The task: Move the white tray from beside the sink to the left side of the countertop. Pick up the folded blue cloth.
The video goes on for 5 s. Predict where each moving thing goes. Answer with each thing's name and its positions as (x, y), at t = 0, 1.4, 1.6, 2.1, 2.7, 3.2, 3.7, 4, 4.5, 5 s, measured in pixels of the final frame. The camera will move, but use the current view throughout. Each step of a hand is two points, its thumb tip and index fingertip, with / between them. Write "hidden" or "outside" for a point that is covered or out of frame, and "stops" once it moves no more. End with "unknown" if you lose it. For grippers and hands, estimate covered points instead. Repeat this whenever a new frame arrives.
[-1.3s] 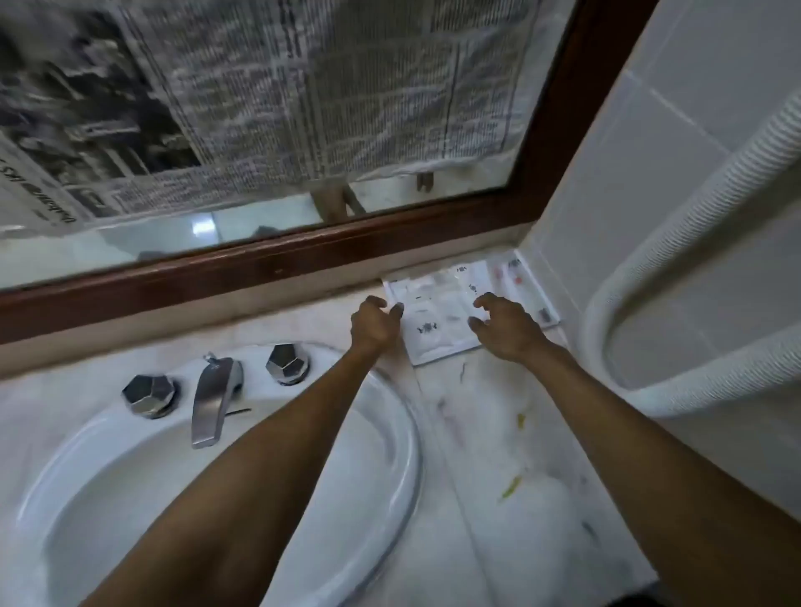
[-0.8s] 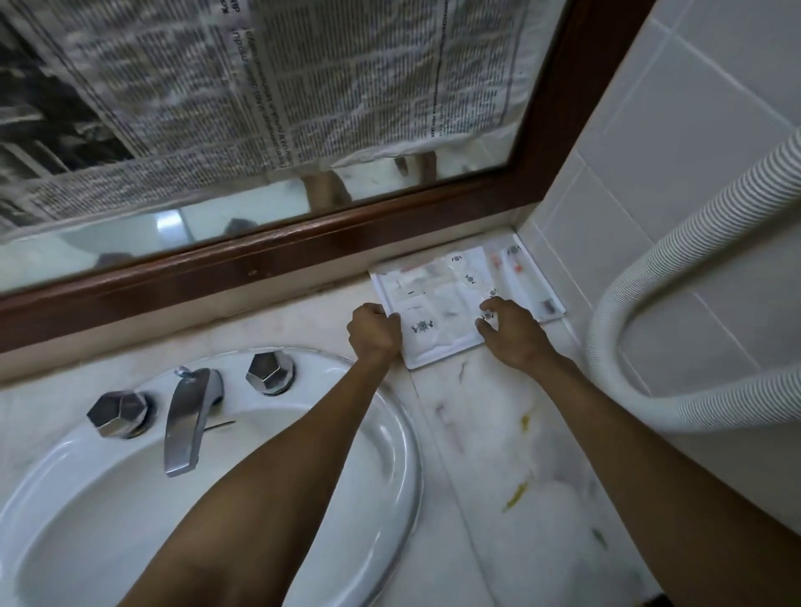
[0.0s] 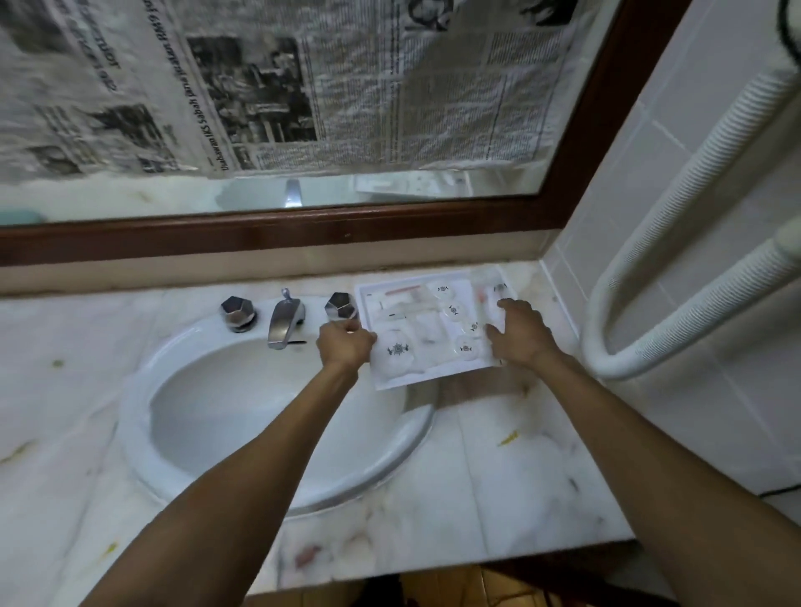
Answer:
white toiletries tray: (437, 325) outside outside outside outside outside outside outside stops
left hand: (373, 336)/(366, 332) outside outside outside outside outside outside outside outside outside
right hand: (487, 327)/(501, 306) outside outside outside outside outside outside outside outside outside

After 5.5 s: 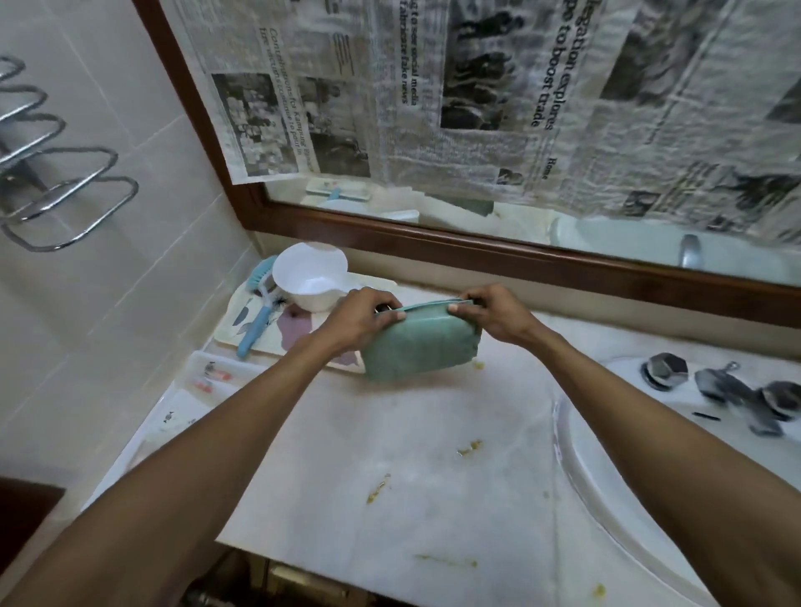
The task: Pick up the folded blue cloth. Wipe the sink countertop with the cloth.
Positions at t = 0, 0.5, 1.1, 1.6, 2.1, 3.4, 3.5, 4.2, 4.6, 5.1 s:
folded blue cloth: (423, 339) (503, 297) (483, 353) (432, 342) (474, 365) (466, 339) (462, 327) (494, 340) (437, 370) (445, 429)
left hand: (405, 315)/(400, 320) (483, 291)/(483, 292) (509, 345)/(489, 336) (458, 349)/(451, 324) (498, 384)/(504, 357) (487, 356)/(494, 334) (492, 333)/(487, 309) (523, 351)/(521, 326) (460, 380)/(463, 352) (473, 445)/(477, 411)
right hand: (450, 308)/(461, 320) (532, 294)/(529, 295) (534, 357)/(538, 346) (565, 354)/(572, 344) (569, 354)/(571, 344) (590, 348)/(581, 345) (591, 349)/(580, 344) (578, 355)/(573, 357) (551, 383)/(555, 365) (558, 404)/(551, 385)

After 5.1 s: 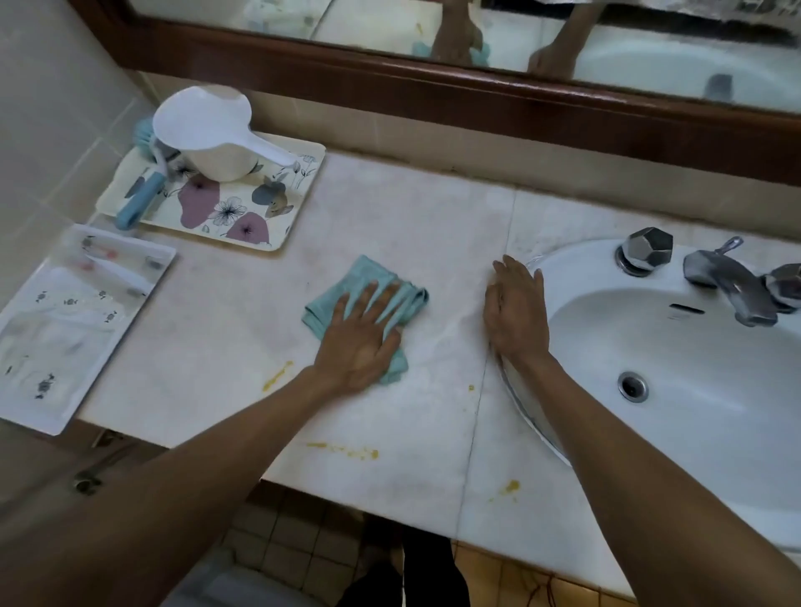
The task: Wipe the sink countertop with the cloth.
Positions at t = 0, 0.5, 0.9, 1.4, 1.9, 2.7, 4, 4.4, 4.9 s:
folded blue cloth: (365, 315) (404, 355) (438, 354) (389, 326) (258, 373) (322, 425) (382, 415) (487, 495) (551, 524)
left hand: (394, 332)/(403, 295) (428, 382)/(448, 343) (472, 382)/(482, 342) (414, 346)/(422, 306) (292, 383)/(293, 342) (353, 444)/(361, 394) (416, 433)/(422, 386) (517, 528)/(533, 476) (603, 541)/(589, 481)
right hand: (499, 286)/(498, 266) (528, 322)/(536, 296) (533, 333)/(536, 311) (507, 335)/(527, 306) (406, 321)/(424, 292) (506, 369)/(509, 347) (601, 424)/(598, 427) (605, 444)/(597, 452) (685, 490)/(671, 499)

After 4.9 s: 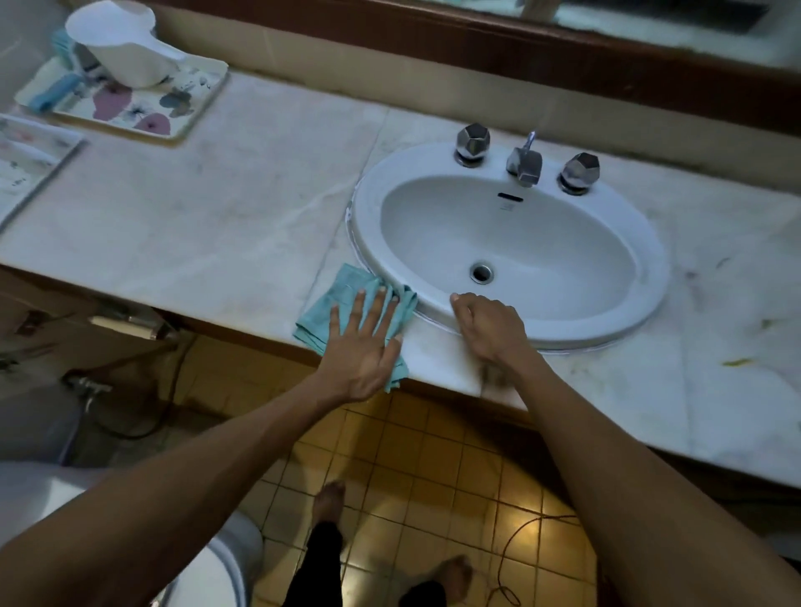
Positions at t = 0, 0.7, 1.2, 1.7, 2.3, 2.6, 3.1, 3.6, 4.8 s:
folded blue cloth: (357, 323) (484, 383) (610, 384) (649, 379) (689, 369) (749, 353) (731, 324) (751, 313) (720, 286)
left hand: (394, 335)/(390, 295) (516, 400)/(518, 358) (633, 403)/(647, 367) (675, 406)/(686, 370) (714, 395)/(728, 359) (788, 381)/(784, 343) (766, 353)/(765, 318) (782, 341)/(790, 310) (752, 306)/(744, 273)
right hand: (456, 296)/(461, 319) (595, 333)/(578, 327) (766, 389)/(754, 375) (800, 424)/outside outside outside outside outside outside

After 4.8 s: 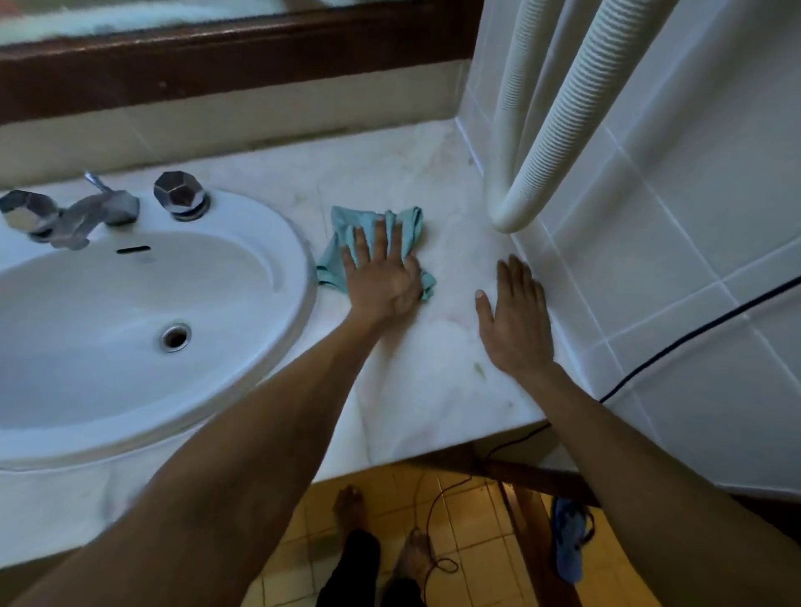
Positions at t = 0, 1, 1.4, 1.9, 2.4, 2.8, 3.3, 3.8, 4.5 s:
folded blue cloth: (374, 253) (335, 193) (325, 162) (372, 168) (409, 176) (373, 301) (358, 377) (190, 481) outside
left hand: (406, 262)/(393, 229) (359, 195)/(358, 168) (356, 152)/(330, 137) (389, 178)/(397, 150) (430, 191)/(438, 161) (395, 323)/(405, 281) (390, 404)/(398, 356) (214, 506)/(221, 444) outside
right hand: (484, 295)/(506, 268) (471, 225)/(487, 210) (467, 217)/(482, 201) (469, 216)/(479, 198) (468, 217)/(478, 202) (462, 272)/(480, 252) (466, 344)/(480, 316) (324, 381)/(342, 343) outside/(52, 448)

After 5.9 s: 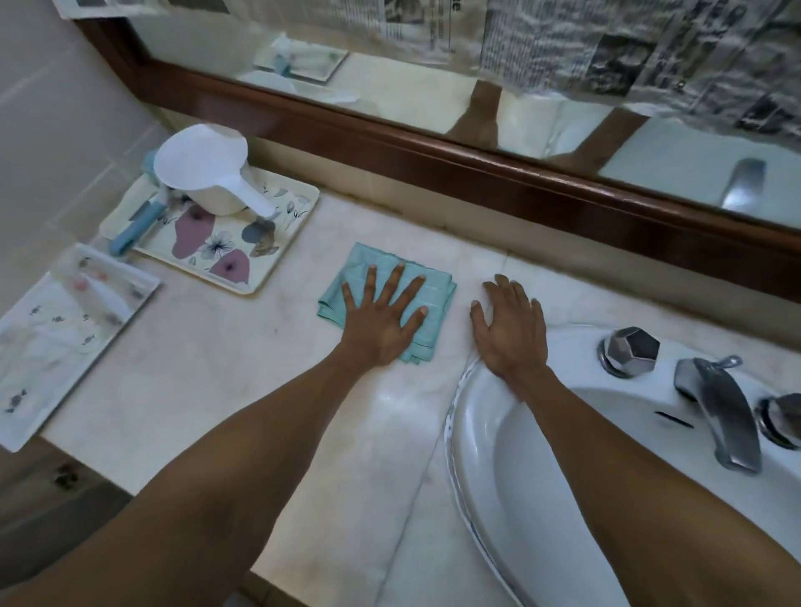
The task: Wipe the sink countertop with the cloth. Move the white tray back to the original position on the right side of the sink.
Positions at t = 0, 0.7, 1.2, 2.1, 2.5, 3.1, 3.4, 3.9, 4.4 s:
white toiletries tray: (60, 335) (60, 335) (51, 341) (95, 373) (162, 408) (562, 540) outside outside outside
left hand: (419, 311)/(416, 277) (187, 303)/(196, 308) outside outside (18, 458)/(15, 439) (396, 525)/(401, 509) (732, 511)/(749, 485) outside outside
right hand: (479, 305)/(489, 285) (277, 244)/(281, 259) (102, 284)/(130, 265) (139, 325)/(175, 316) (224, 388)/(257, 384) outside outside outside outside

